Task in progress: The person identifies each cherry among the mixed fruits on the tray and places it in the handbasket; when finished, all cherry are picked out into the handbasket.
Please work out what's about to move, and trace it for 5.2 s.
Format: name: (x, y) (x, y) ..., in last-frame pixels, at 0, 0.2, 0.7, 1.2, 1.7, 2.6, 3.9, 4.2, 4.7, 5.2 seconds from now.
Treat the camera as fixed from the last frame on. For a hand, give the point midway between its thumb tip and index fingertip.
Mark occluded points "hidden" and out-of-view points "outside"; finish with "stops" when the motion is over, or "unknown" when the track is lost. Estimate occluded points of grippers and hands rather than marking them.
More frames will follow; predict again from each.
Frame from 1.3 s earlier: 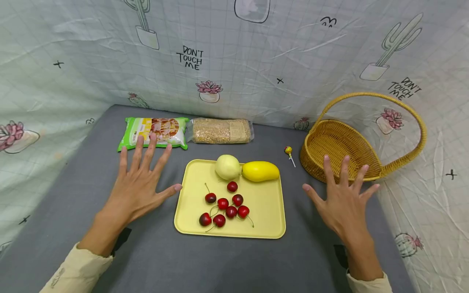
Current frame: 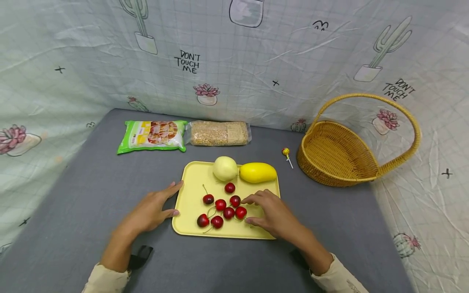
red cherry: (240, 212) (240, 212) (241, 211) (248, 200) (263, 179) (300, 142) (316, 138) (314, 142) (313, 146) (313, 146)
right hand: (242, 213) (239, 214) (238, 215) (246, 203) (262, 181) (300, 142) (317, 137) (315, 142) (313, 146) (320, 138)

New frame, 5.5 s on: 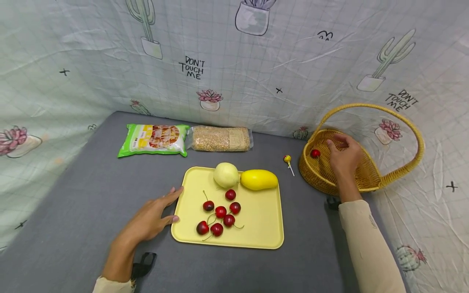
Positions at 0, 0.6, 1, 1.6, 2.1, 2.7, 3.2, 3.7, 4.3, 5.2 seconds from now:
red cherry: (235, 208) (235, 208) (235, 208) (235, 208) (235, 208) (235, 208) (245, 202) (255, 188) (270, 172) (303, 155)
right hand: (330, 136) (328, 134) (305, 149) (260, 186) (239, 211) (233, 212) (242, 206) (253, 192) (267, 176) (302, 157)

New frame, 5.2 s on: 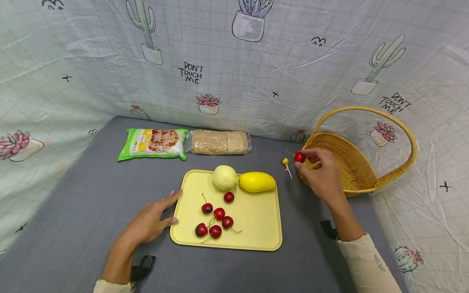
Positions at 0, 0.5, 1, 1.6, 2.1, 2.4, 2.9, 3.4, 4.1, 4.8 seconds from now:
red cherry: (300, 157) (316, 151) (323, 148) (323, 146) (321, 148) (320, 150) (317, 153) stops
right hand: (299, 159) (315, 151) (323, 147) (324, 145) (322, 148) (320, 148) (318, 151) (322, 147) (330, 133) (301, 143)

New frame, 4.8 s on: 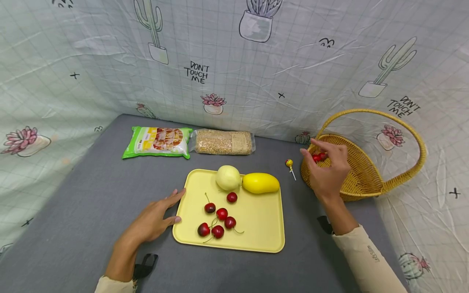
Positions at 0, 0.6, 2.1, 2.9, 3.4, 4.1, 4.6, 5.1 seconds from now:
red cherry: (210, 208) (210, 208) (210, 207) (210, 198) (224, 189) (252, 176) (271, 170) (295, 162)
right hand: (307, 145) (259, 171) (205, 211) (208, 204) (222, 193) (250, 180) (269, 173) (295, 165)

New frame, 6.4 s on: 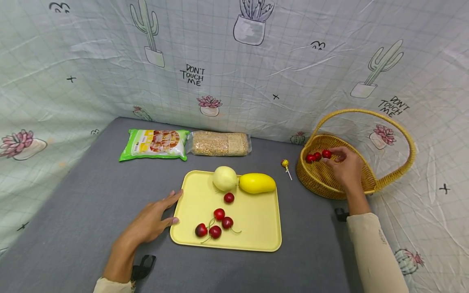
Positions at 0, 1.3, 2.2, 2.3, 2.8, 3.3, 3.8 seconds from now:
right hand: (326, 154) (326, 160) (334, 142) (334, 142) (309, 147) (279, 163) (253, 186)

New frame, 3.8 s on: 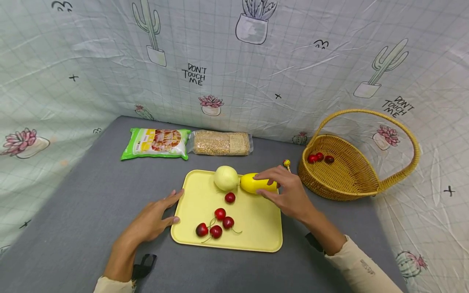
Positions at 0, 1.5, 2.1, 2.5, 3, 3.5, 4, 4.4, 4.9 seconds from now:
red cherry: (230, 198) (229, 198) (238, 203) (240, 206) (248, 193) (265, 176) (299, 162) (314, 159) (324, 159)
right hand: (254, 187) (227, 203) (234, 207) (236, 210) (245, 196) (263, 180) (297, 164) (313, 160) (323, 159)

